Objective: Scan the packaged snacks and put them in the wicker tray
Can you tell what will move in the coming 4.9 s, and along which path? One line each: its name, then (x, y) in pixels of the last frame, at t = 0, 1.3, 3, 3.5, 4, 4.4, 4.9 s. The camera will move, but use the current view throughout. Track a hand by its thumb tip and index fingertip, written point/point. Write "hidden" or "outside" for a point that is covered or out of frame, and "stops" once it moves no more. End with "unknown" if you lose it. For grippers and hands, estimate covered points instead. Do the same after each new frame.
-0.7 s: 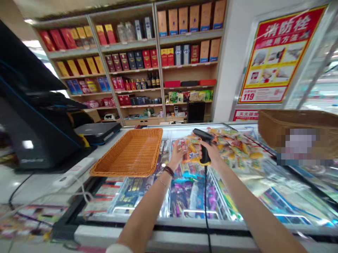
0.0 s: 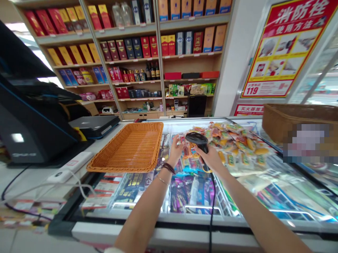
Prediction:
black barcode scanner: (200, 143) (199, 144) (201, 133) (181, 133) (202, 135) (215, 136) (206, 143)
small pink snack packet: (180, 141) (180, 141) (159, 130) (143, 139) (128, 147) stops
left hand: (186, 141)/(180, 135) (185, 141)/(179, 135) (163, 133)/(159, 128) unknown
right hand: (194, 147)/(198, 151) (194, 147)/(199, 152) (192, 132)/(196, 137) (173, 133)/(177, 134) unknown

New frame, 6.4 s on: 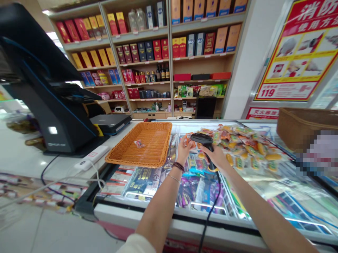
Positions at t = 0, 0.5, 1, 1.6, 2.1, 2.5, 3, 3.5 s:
black barcode scanner: (204, 143) (178, 133) (172, 132) (228, 134) (220, 142) (207, 146) (206, 146) (204, 146)
orange-red snack packet: (188, 140) (151, 129) (131, 145) stops
green and clear snack packet: hidden hidden hidden (202, 135) (193, 137) (189, 138) (185, 139) (185, 139)
left hand: (195, 140)/(190, 135) (156, 129)/(155, 128) (146, 139)/(140, 129) (205, 138)/(200, 135) (196, 141)/(190, 138) (189, 139)/(188, 137) (187, 139)/(182, 134) (189, 138)/(183, 133)
right hand: (198, 146)/(205, 152) (170, 131)/(176, 135) (164, 129)/(168, 135) (221, 131)/(224, 136) (213, 139)/(216, 148) (201, 144)/(204, 151) (199, 146)/(204, 153) (198, 147)/(203, 153)

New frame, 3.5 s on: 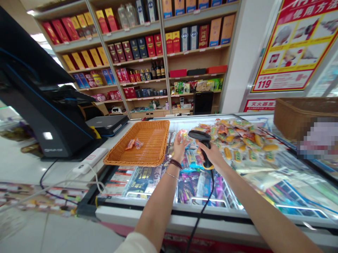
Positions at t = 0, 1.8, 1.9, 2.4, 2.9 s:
black barcode scanner: (202, 141) (218, 131) (217, 136) (215, 138) (209, 139)
green and clear snack packet: (183, 136) (136, 144) stops
left hand: (187, 135)/(181, 130) (190, 138)/(187, 133) (189, 139)/(182, 135) (190, 138)/(184, 136) unknown
right hand: (195, 143)/(201, 149) (211, 127)/(214, 134) (212, 132)/(215, 139) (209, 136)/(213, 144) (203, 138)/(207, 144)

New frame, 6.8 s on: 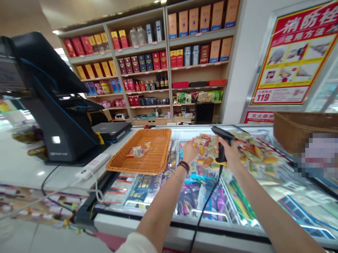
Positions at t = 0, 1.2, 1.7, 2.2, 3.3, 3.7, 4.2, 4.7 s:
black barcode scanner: (222, 140) (207, 151) (203, 152) (203, 153) (194, 141) (228, 140) (220, 147) (209, 151)
golden snack in clear wrapper: (196, 144) (182, 143) (180, 141) (180, 142) (156, 141) (146, 140) stops
small orange snack packet: hidden hidden hidden hidden hidden (206, 163) (194, 151) (188, 147)
left hand: (198, 147)/(196, 142) (184, 139)/(185, 139) (183, 137)/(180, 137) (183, 138)/(181, 138) unknown
right hand: (217, 137)/(219, 142) (202, 154)/(207, 159) (200, 158)/(206, 164) (200, 159)/(206, 164) (188, 139)/(192, 145) (224, 137)/(225, 142) (214, 145)/(217, 153) (203, 151)/(208, 159)

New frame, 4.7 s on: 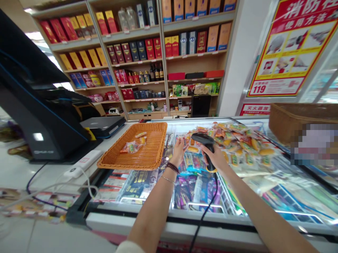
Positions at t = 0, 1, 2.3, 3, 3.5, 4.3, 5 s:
black barcode scanner: (205, 144) (201, 144) (199, 146) (200, 140) (182, 134) (222, 140) (217, 142)
small orange snack packet: (184, 141) (183, 139) (178, 141) (177, 135) (163, 138) (139, 142) (139, 142)
left hand: (184, 137)/(185, 139) (189, 140)/(184, 136) (184, 139)/(179, 137) (181, 133)/(176, 131) unknown
right hand: (200, 145)/(205, 152) (197, 148)/(203, 157) (194, 149)/(201, 158) (193, 138)/(196, 144) (176, 133)/(181, 137) (216, 138)/(218, 147) (211, 139)/(214, 146)

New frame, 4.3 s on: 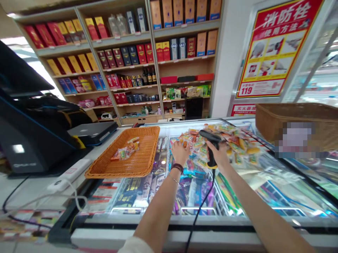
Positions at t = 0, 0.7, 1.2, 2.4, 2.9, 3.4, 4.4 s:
black barcode scanner: (211, 143) (206, 144) (200, 147) (195, 150) (199, 146) (173, 139) (202, 143)
red snack in clear wrapper: (185, 143) (180, 139) (179, 142) (175, 141) (175, 138) (159, 142) (129, 149)
orange snack in clear wrapper: (184, 154) (184, 154) (184, 154) (184, 154) (184, 154) (182, 148) (179, 139)
left hand: (189, 146)/(185, 143) (186, 142)/(183, 139) (185, 142)/(180, 138) (180, 141)/(177, 137) (179, 136)/(175, 134) unknown
right hand: (205, 141)/(208, 149) (201, 142)/(204, 149) (195, 150)/(201, 157) (194, 157)/(198, 161) (193, 146)/(197, 152) (166, 137)/(171, 143) (197, 141)/(200, 149)

